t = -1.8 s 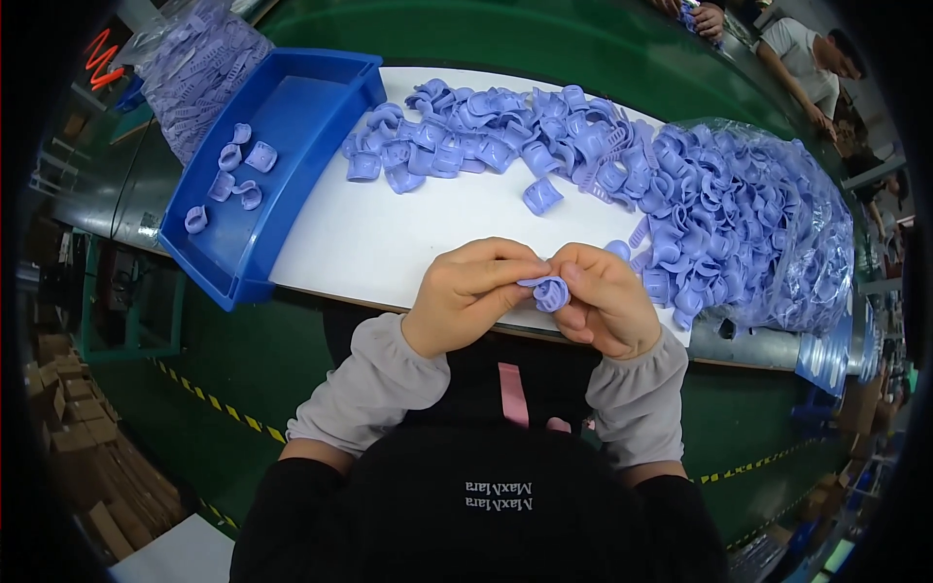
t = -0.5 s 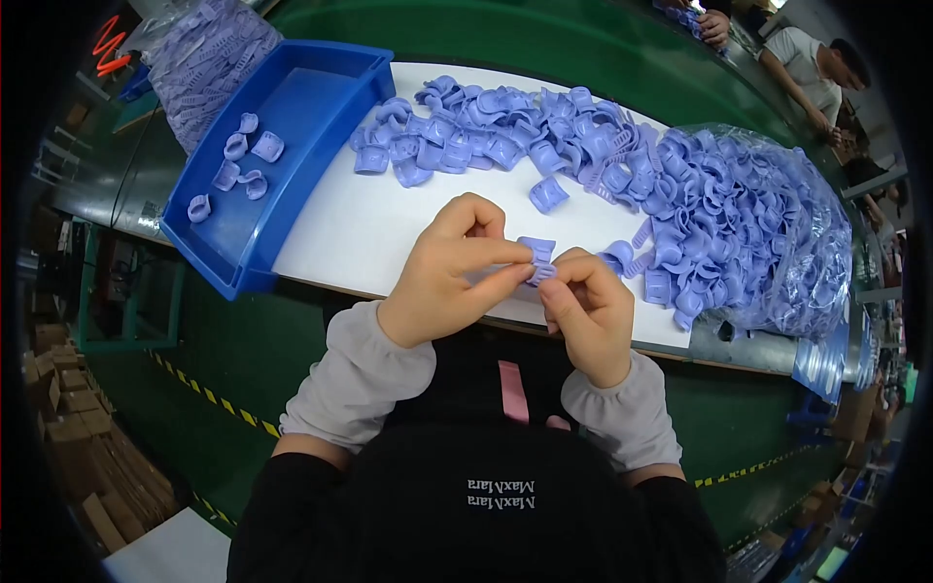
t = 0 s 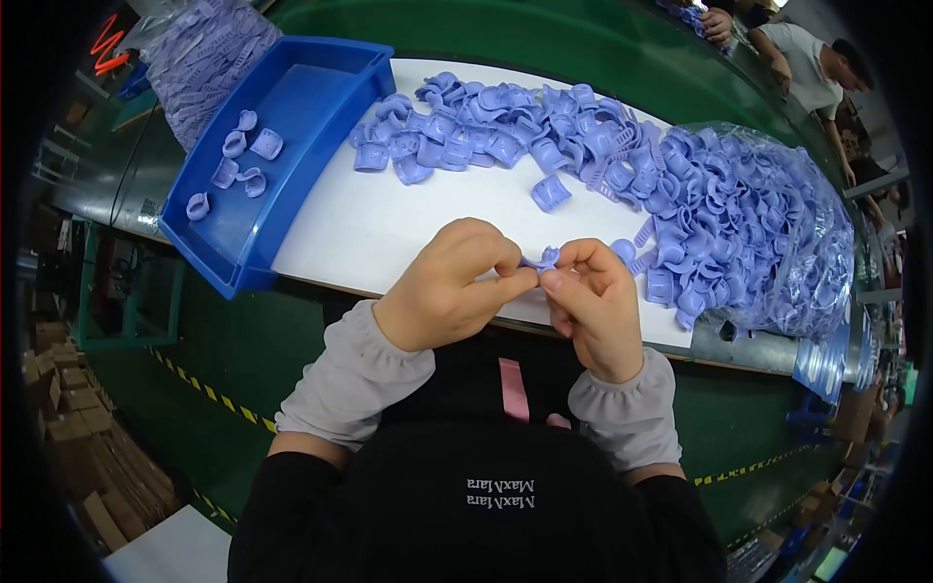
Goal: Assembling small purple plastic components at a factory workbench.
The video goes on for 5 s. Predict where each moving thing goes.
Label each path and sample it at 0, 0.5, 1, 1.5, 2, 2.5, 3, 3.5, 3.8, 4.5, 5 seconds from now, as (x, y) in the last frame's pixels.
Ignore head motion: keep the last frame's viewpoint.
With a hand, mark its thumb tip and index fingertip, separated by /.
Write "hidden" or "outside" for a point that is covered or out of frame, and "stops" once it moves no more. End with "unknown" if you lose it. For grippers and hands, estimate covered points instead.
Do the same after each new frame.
purple plastic shell with strap: (545, 261) (549, 249) (540, 270) (534, 263) (346, 219) (206, 196) stops
curved purple plastic shell: (550, 192) (550, 192) (550, 192) (550, 192) (550, 192) (563, 193) (521, 212) (518, 217) (517, 227) (525, 232) (526, 258)
purple slotted plastic strap: hidden hidden hidden hidden hidden (599, 190) (578, 248) (542, 279) (534, 260) (536, 266) (531, 281)
left hand: (506, 281)/(532, 275) (536, 273)/(535, 266) (527, 274)/(534, 278) (515, 256)/(531, 267) (239, 151)/(229, 149) (559, 211)/(554, 194) (517, 217)/(529, 188) (507, 229)/(513, 181) (513, 244)/(530, 210) (514, 247)/(527, 228) (516, 262)/(519, 254)
right hand: (551, 272)/(554, 274) (558, 267)/(560, 270) (530, 287)/(540, 247) (521, 288)/(530, 232) (617, 204)/(617, 192) (631, 199)/(631, 195) (597, 219)/(595, 190) (542, 253)/(531, 234) (538, 249)/(532, 229) (545, 246)/(541, 231) (539, 257)/(533, 237)

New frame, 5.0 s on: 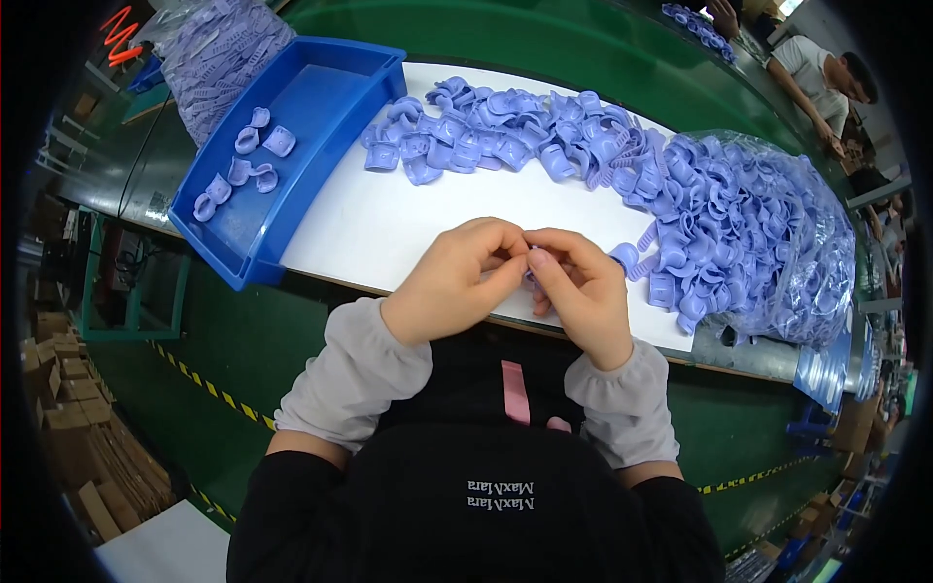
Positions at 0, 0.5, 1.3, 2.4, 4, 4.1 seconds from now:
curved purple plastic shell: (529, 258) (547, 237) (558, 258) (544, 240) stops
purple slotted plastic strap: (534, 281) (555, 249) (583, 222) (552, 233) (566, 275) (564, 279)
left hand: (520, 263)/(523, 254) (533, 256)/(535, 221) (531, 271)/(552, 231) (534, 250)/(535, 230) (528, 264)/(541, 251) (528, 263)/(539, 250)
right hand: (542, 258)/(536, 238) (550, 263)/(552, 254) (586, 228)/(587, 225) (562, 244)/(565, 247) (565, 273)/(565, 263) (563, 275)/(564, 266)

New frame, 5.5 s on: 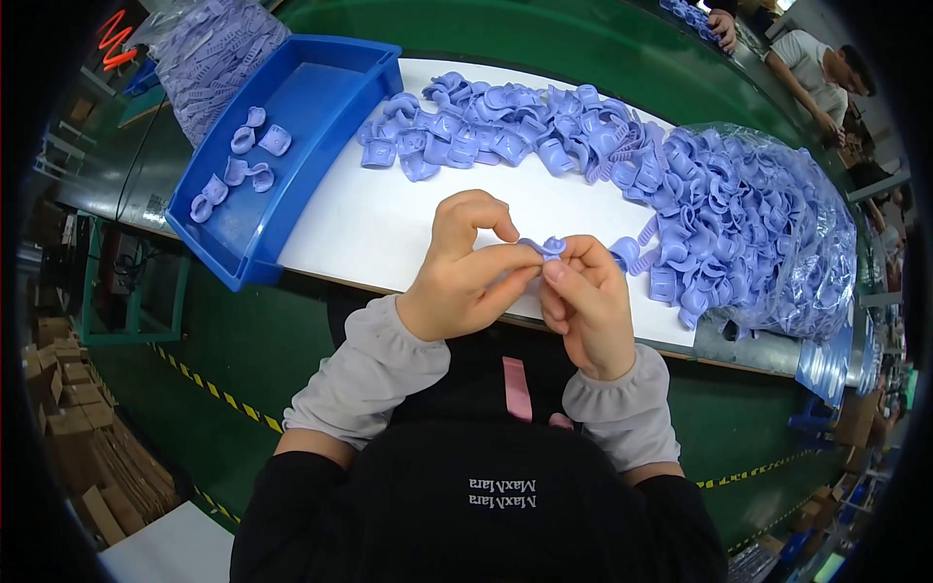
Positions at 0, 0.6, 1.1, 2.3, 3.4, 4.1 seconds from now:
curved purple plastic shell: (545, 248) (554, 239) (546, 253) (218, 146) (229, 155) (229, 155)
purple slotted plastic strap: hidden hidden hidden (630, 197) (607, 208) (601, 231)
curved purple plastic shell: hidden hidden hidden hidden (509, 160) (462, 159)
left hand: (523, 268)/(532, 258) (540, 265)/(538, 254) (543, 265)/(553, 262) (229, 149)/(217, 151) (512, 165)/(521, 157) (459, 300)/(463, 285)
right hand: (554, 260)/(555, 262) (570, 254)/(563, 262) (545, 270)/(548, 228) (631, 199)/(627, 189) (628, 183)/(630, 173) (614, 226)/(605, 207)

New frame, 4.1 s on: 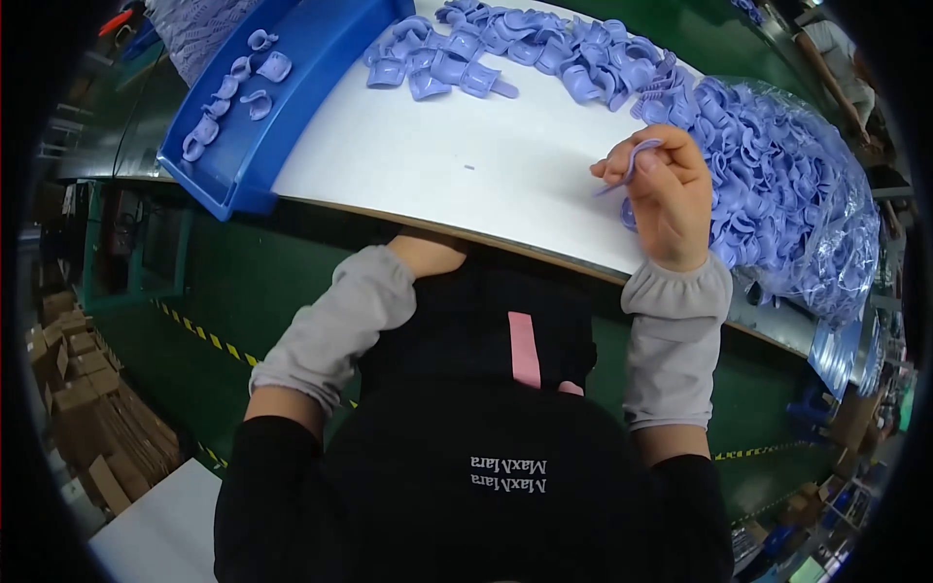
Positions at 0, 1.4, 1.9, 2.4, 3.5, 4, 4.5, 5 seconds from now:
curved purple plastic shell: hidden (362, 274) (464, 264) (367, 270) (530, 129) (534, 147) (541, 154) (553, 158)
purple slotted plastic strap: (630, 163) (708, 261) (521, 304) hidden (629, 195) (576, 182) (561, 158) (585, 219)
left hand: (468, 240)/(472, 224) (377, 259)/(381, 255) (464, 262)/(489, 249) (367, 267)/(381, 248) (513, 116)/(536, 101) (532, 146)/(530, 125) (532, 156)/(538, 136) (535, 168)/(553, 148)
right hand: (644, 159)/(635, 137) (722, 269)/(713, 239) (526, 280)/(520, 267) (499, 238)/(501, 223) (601, 190)/(606, 139) (581, 158)/(569, 138) (569, 162)/(567, 153) (575, 167)/(550, 185)

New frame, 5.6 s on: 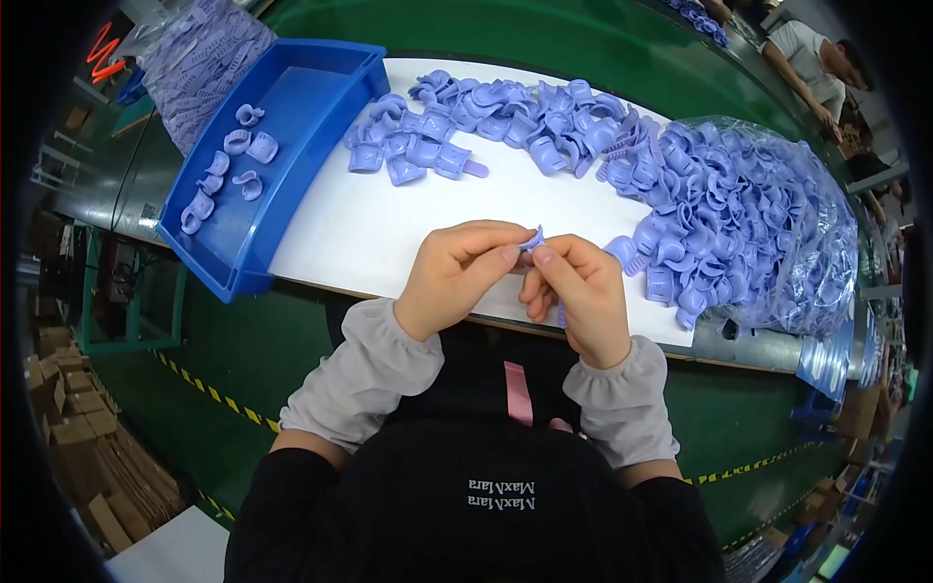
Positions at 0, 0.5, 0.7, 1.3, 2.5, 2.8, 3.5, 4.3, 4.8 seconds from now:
curved purple plastic shell: (531, 240) (532, 261) (535, 271) (546, 268) (541, 254) (543, 257) (553, 292) (536, 268) (543, 270)
purple slotted plastic strap: (557, 296) (533, 275) (541, 267) (564, 243) (547, 248) (551, 250) (577, 262) (522, 306) (546, 289)
left hand: (512, 251)/(528, 231) (513, 268)/(521, 266) (514, 276)/(519, 270) (538, 288)/(540, 231) (527, 260)/(532, 238) (525, 267)/(541, 238) (537, 304)/(546, 286) (528, 281)/(528, 277) (523, 292)/(531, 281)
right hand: (545, 247)/(528, 261) (529, 276)/(522, 289) (540, 264)/(541, 261) (557, 258)/(562, 245) (552, 265)/(549, 267) (556, 260)/(557, 259) (597, 244)/(588, 252) (527, 320)/(532, 309) (555, 289)/(553, 296)

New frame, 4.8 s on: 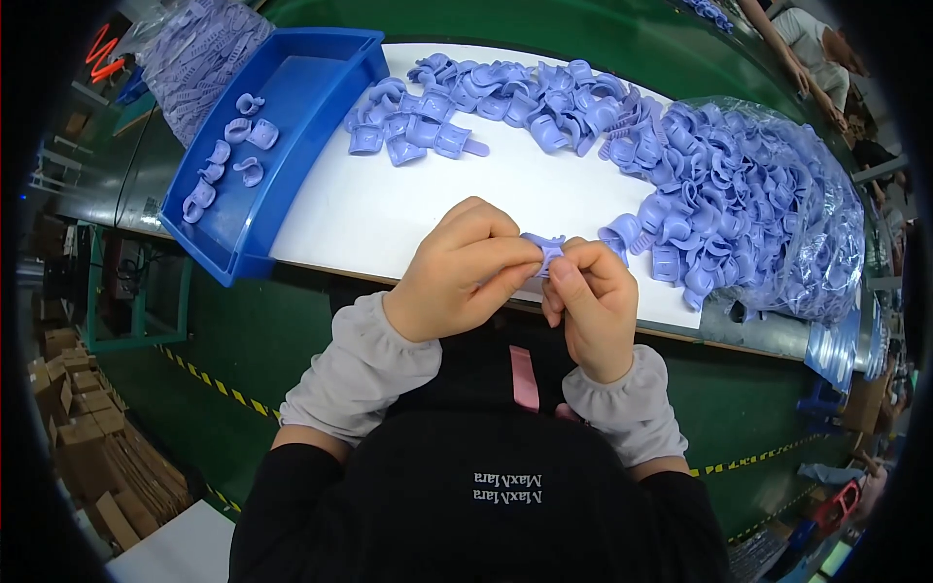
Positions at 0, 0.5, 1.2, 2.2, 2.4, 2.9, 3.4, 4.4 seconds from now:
curved purple plastic shell: (545, 246) (556, 243) (539, 260) (230, 123) (227, 135) (222, 161) stops
curved purple plastic shell: (450, 141) (450, 141) (450, 141) (450, 141) (450, 141) (454, 147) (528, 187) (523, 196)
left hand: (525, 268)/(533, 256) (532, 268)/(540, 257) (531, 259)/(542, 264) (254, 140)/(251, 141) (270, 131)/(262, 129) (464, 164)/(473, 141) (527, 185)/(520, 167) (510, 199)/(523, 172)
right hand: (558, 265)/(556, 272) (557, 265)/(556, 262) (540, 283)/(542, 239) (639, 209)/(645, 182) (637, 175)/(634, 163) (618, 183)/(608, 179) (605, 168)/(623, 164) (626, 195)/(610, 160)

